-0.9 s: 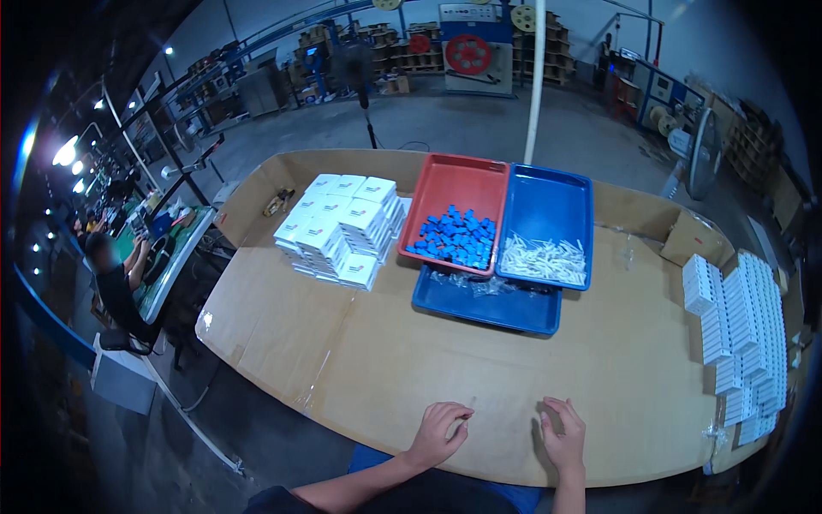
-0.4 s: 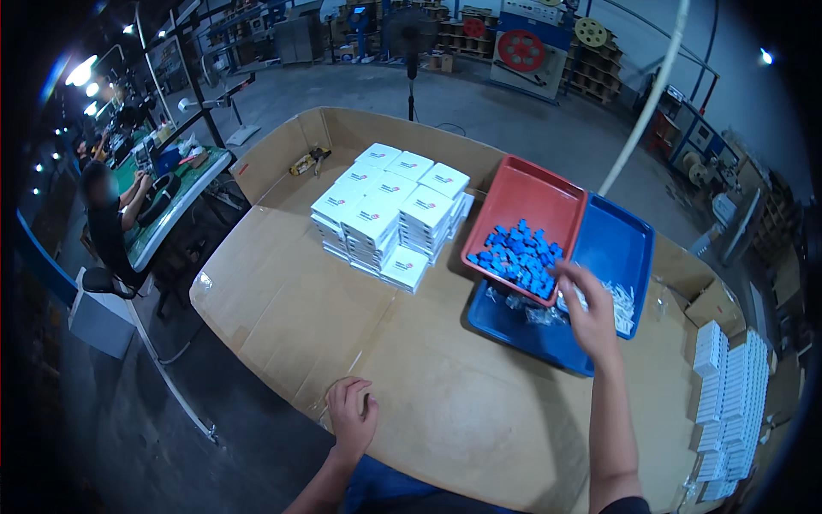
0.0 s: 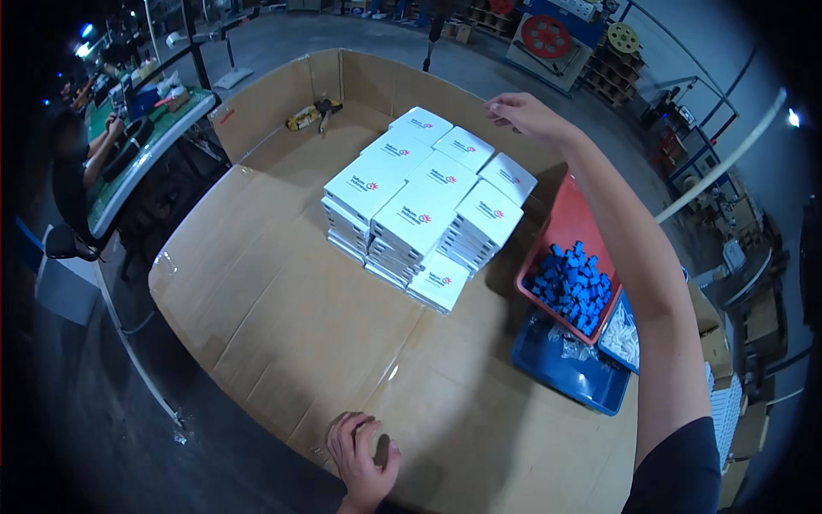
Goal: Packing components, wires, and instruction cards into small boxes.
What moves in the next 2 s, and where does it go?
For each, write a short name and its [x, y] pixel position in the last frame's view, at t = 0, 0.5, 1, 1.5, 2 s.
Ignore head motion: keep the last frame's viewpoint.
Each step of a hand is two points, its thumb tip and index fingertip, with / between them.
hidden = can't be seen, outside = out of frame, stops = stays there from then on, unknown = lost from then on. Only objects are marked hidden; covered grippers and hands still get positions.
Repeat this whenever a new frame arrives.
left hand: [392, 446]/[380, 427] [403, 462]/[389, 444] [407, 464]/[392, 452] [400, 460]/[390, 450] [399, 453]/[386, 438]
right hand: [493, 106]/[485, 108] [437, 128]/[438, 128] [446, 141]/[444, 132] [443, 149]/[440, 131] [470, 102]/[470, 91]

